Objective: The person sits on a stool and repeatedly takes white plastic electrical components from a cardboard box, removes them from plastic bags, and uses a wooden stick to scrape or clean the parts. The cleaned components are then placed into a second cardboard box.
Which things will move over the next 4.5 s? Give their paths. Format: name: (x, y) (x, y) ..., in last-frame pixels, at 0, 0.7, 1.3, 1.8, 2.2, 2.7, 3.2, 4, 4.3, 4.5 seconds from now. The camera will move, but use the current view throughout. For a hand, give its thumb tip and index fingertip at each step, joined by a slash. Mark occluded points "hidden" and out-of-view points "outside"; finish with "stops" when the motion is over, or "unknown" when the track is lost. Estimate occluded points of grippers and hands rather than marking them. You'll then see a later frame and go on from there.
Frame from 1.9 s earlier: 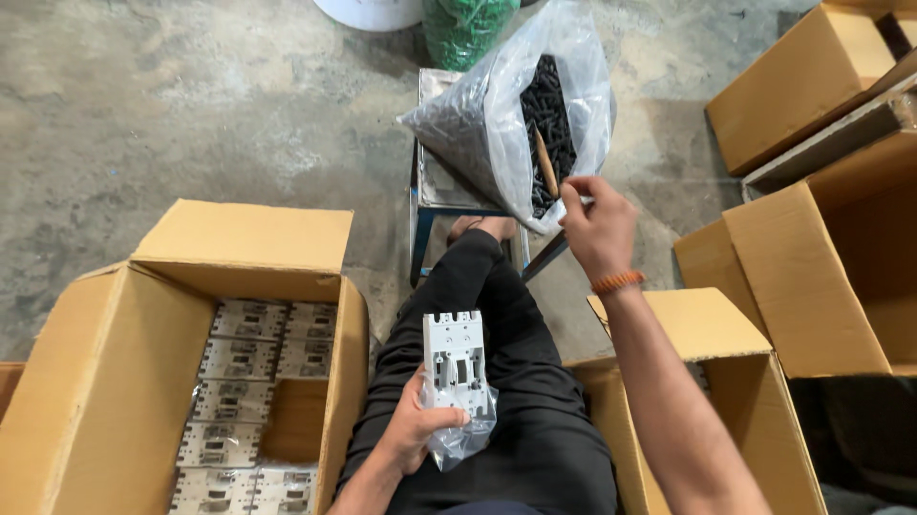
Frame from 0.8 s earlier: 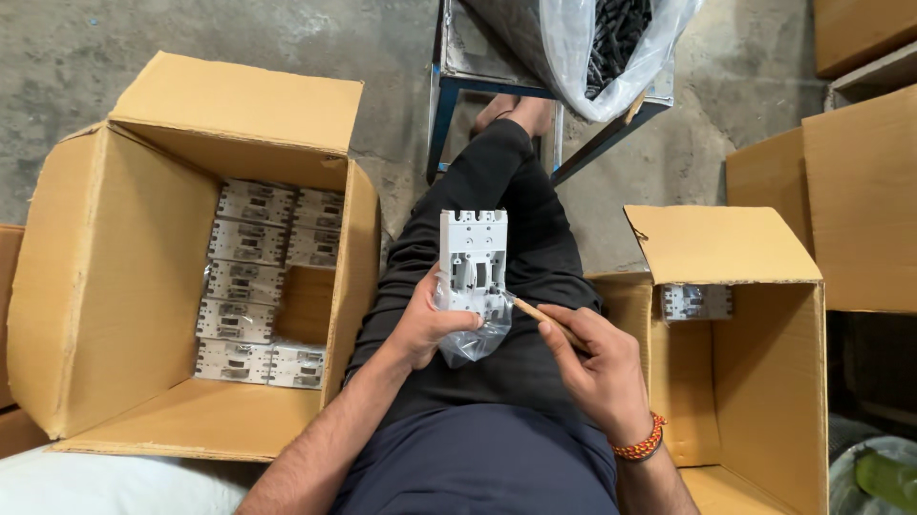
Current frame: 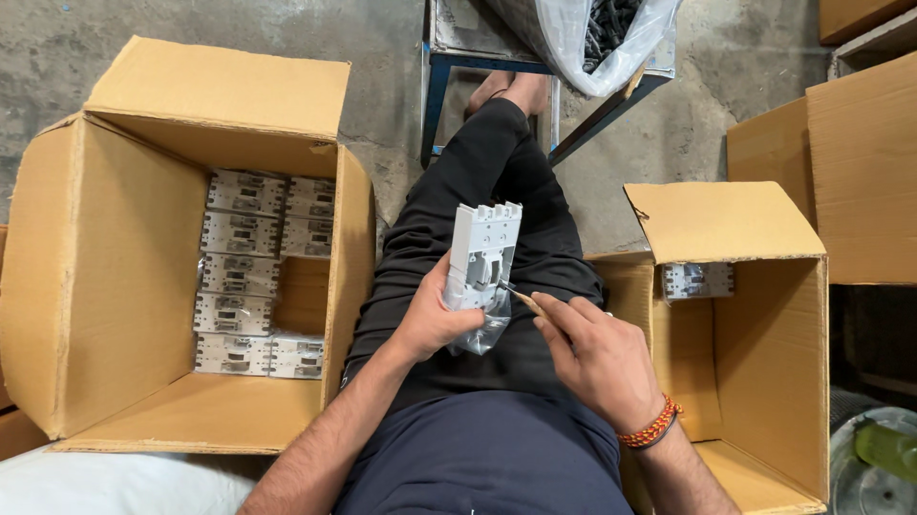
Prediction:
wooden-handled pointed tool: (536, 308) (539, 314) (597, 204) (606, 10) stops
white plastic electrical component: (484, 259) (494, 268) (487, 262) (500, 279) (541, 322) (540, 340) (539, 300) (516, 316) (513, 318) (513, 333)
small clear plastic bag: (480, 330) (484, 329) (481, 334) (485, 344) (495, 357) (468, 306) (500, 282) (493, 270) (495, 257) (482, 237)
left hand: (481, 313)/(484, 250) (482, 314)/(490, 253) (487, 313)/(491, 256) (492, 330)/(501, 248) (498, 356)/(498, 239) (433, 243)/(459, 211) (424, 256)/(433, 232) (504, 318)/(499, 248) (472, 269)/(464, 255) (448, 243)/(450, 222)
right hand: (540, 321)/(535, 293) (549, 312)/(528, 327) (599, 222)/(594, 195) (548, 230)/(554, 172) (577, 331)/(566, 270) (558, 369)/(539, 280) (565, 319)/(562, 279) (529, 337)/(516, 304) (517, 336)/(508, 303) (512, 350)/(508, 297)

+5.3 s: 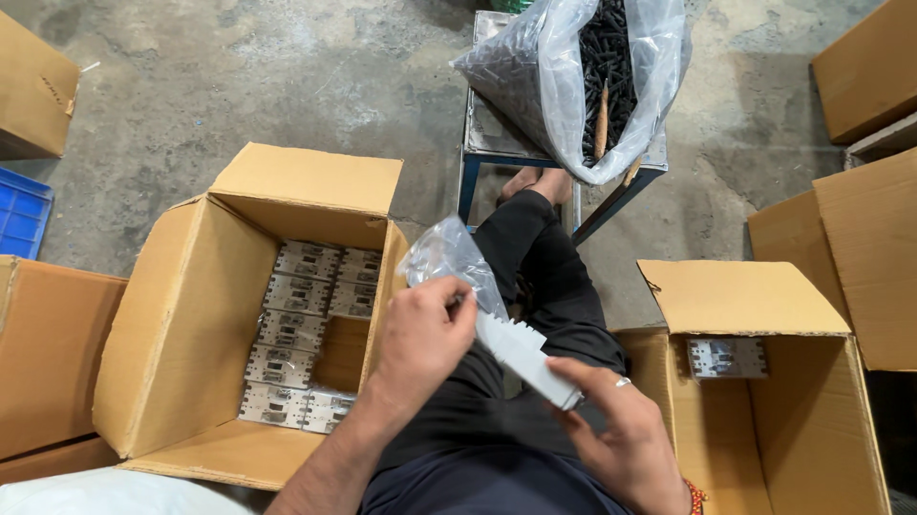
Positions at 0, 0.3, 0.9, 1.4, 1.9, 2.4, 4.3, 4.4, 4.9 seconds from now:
white plastic electrical component: (527, 359) (537, 356) (539, 342) (552, 379) (533, 395) (588, 371) hidden hidden (717, 397)
small clear plastic bag: (449, 266) (442, 289) (537, 330) (574, 362) (530, 405) (586, 374) hidden hidden (713, 400)
white plastic electrical component: (328, 413) (328, 413) (328, 413) (328, 413) (328, 413) (328, 413) (328, 413) (328, 413) (321, 433)
small clear plastic bag: (328, 411) (328, 411) (328, 411) (328, 411) (328, 411) (328, 411) (328, 411) (328, 411) (320, 432)
left hand: (474, 297)/(469, 296) (501, 321)/(491, 328) (537, 337)/(536, 341) (570, 372)/(562, 361) (524, 390)/(520, 360) (521, 360)/(517, 344) (319, 321)/(320, 315) (316, 346)/(317, 335) (336, 408)/(332, 406)
right hand: (554, 404)/(558, 354) (566, 381)/(576, 340) (588, 373)/(608, 323) (568, 390)/(563, 358) (544, 368)/(535, 353) (624, 347)/(603, 340) unknown

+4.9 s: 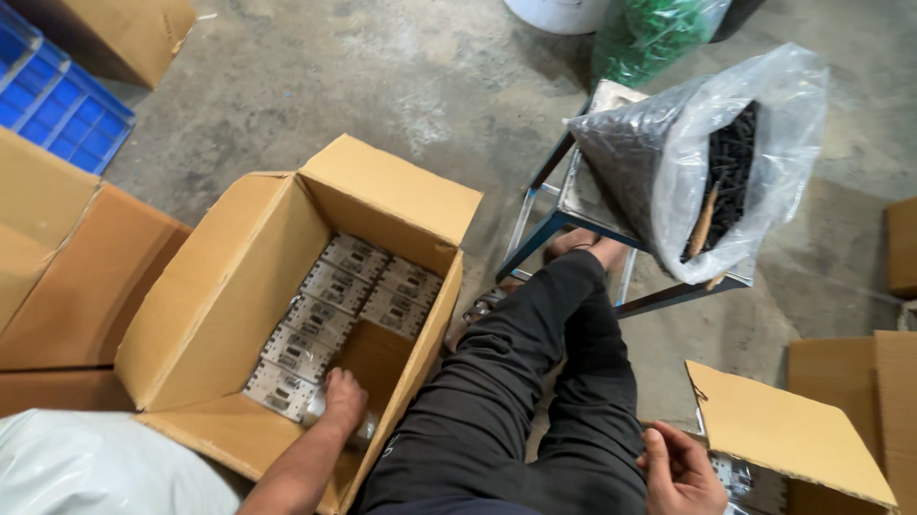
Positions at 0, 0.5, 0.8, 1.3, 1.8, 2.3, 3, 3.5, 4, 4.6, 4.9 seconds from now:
white plastic electrical component: (341, 419) (376, 302) (543, 385) (618, 411) (582, 400) (588, 411) (592, 440) (613, 433) (609, 427) (550, 388) (549, 371)
small clear plastic bag: (341, 419) (371, 294) (543, 373) (607, 374) (612, 396) (606, 415) (614, 440) (562, 381) (537, 369) (547, 339) (546, 326)
left hand: (359, 398)/(354, 394) (392, 320)/(379, 293) (538, 407)/(533, 348) (513, 342)/(501, 305) (527, 386)/(533, 372) (522, 382)/(529, 370) (532, 366)/(565, 390) (485, 311)/(507, 334) (480, 322)/(479, 295) (543, 388)/(561, 347) (537, 358)/(559, 340)
right hand: (652, 432)/(659, 423) (583, 424)/(577, 405) (554, 429)/(547, 396) (627, 446)/(621, 418) (595, 459)/(603, 423) (643, 463)/(664, 457) (630, 466)/(620, 428) (673, 462)/(657, 434) (668, 455)/(642, 431) (577, 426)/(560, 419) (691, 320)/(688, 309)

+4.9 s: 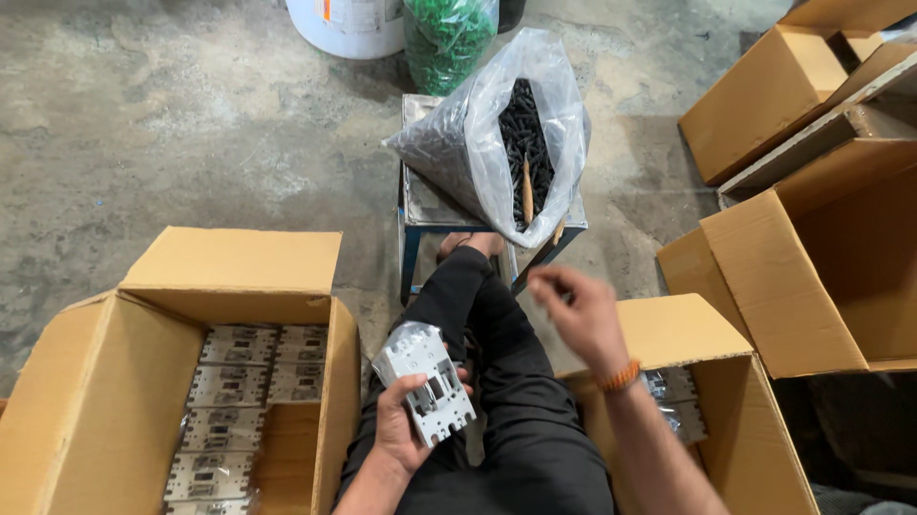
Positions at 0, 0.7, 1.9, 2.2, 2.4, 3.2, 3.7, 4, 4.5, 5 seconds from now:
wooden-handled pointed tool: (527, 190) (527, 190) (527, 190) (527, 190) (527, 190) (522, 181) (526, 315) (498, 414) (490, 417) (488, 419)
white plastic electrical component: (428, 386) (428, 388) (434, 382) (432, 382) (436, 384) (433, 383) (432, 381) (430, 377) (432, 382) (446, 376)
small clear plastic bag: (410, 348) (412, 349) (417, 344) (417, 343) (425, 346) (414, 341) (414, 341) (413, 337) (416, 342) (442, 351)
left hand: (420, 378)/(443, 350) (422, 380)/(449, 360) (429, 386)/(457, 363) (430, 385)/(457, 363) (437, 392)/(457, 361) (427, 380)/(458, 364) (426, 381)/(455, 361) (427, 380)/(452, 356) (432, 387)/(449, 354) (452, 407)/(463, 374)
right hand: (533, 287)/(531, 279) (516, 199)/(514, 189) (470, 399)/(467, 386) (466, 402)/(464, 389) (464, 411)/(458, 397) (523, 195)/(533, 181) (540, 325)/(529, 320) (500, 418)/(498, 402) (493, 419)/(493, 406) (498, 433)/(501, 426)

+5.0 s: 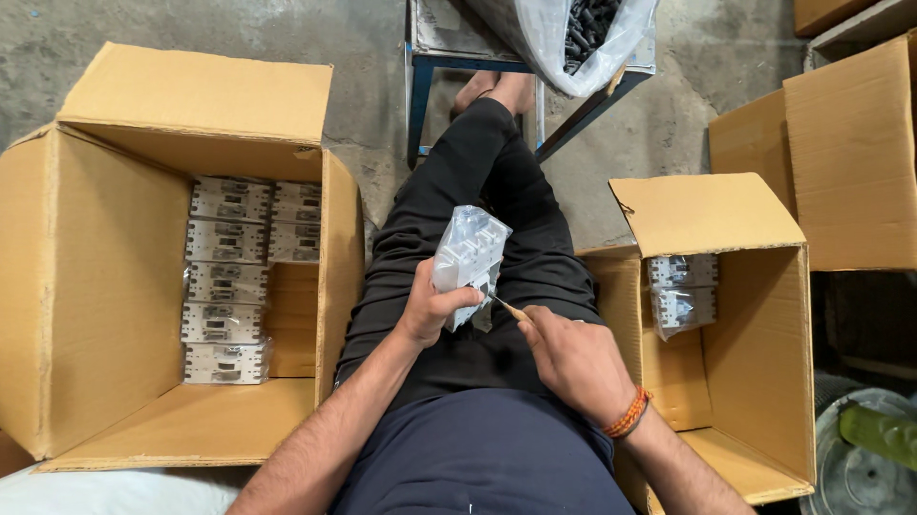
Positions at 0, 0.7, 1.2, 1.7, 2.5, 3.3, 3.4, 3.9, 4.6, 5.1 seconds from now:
wooden-handled pointed tool: (521, 316) (571, 272) (593, 4) stops
white plastic electrical component: (471, 265) (470, 274) (470, 277) (494, 280) (535, 324) (518, 313) (502, 307) (496, 312) (564, 293) (499, 276)
small clear plastic bag: (468, 236) (461, 231) (455, 227) (455, 240) (495, 281) (447, 271) (454, 274) (439, 265) (418, 255) (397, 257)
left hand: (477, 298)/(491, 264) (468, 296)/(489, 248) (441, 262)/(489, 240) (445, 297)/(467, 247) (419, 288)/(491, 283) (395, 235)/(379, 209) (440, 269)/(412, 235) (450, 301)/(447, 260) (453, 259)/(449, 248) (433, 235)/(433, 244)
right hand: (526, 328)/(528, 321) (575, 287)/(557, 273) (578, 198)/(582, 161) (539, 306)/(529, 291) (525, 363)/(518, 280) (513, 332)/(504, 305) (495, 333)/(494, 310) (482, 337)/(470, 306) (601, 308)/(609, 266) (526, 315)/(535, 288)

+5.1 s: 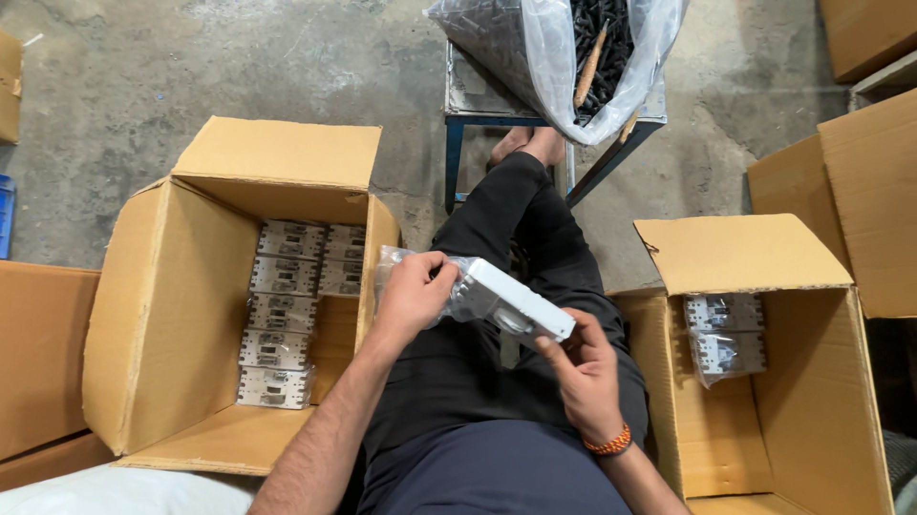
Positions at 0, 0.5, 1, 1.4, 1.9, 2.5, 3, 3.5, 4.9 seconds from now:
white plastic electrical component: (516, 303) (514, 306) (542, 315) (559, 338) (562, 340) (575, 352) (559, 339) (502, 359) (715, 367)
small clear plastic bag: (423, 283) (440, 262) (479, 276) (530, 299) (565, 329) (597, 356) (561, 321) (498, 371) (711, 368)
left hand: (455, 264)/(456, 272) (483, 290)/(474, 284) (535, 319)/(534, 302) (542, 318)/(547, 307) (533, 319)/(532, 305) (563, 349)/(559, 345) (564, 394)/(581, 336) (523, 361)/(503, 330) (519, 323)/(510, 313)
right hand: (542, 342)/(550, 315) (545, 346)/(551, 317) (581, 347)/(580, 307) (588, 349)/(591, 303) (608, 336)/(608, 286) (592, 401)/(592, 310) (568, 337)/(537, 316) (543, 347)/(518, 329) (753, 375)/(738, 384)

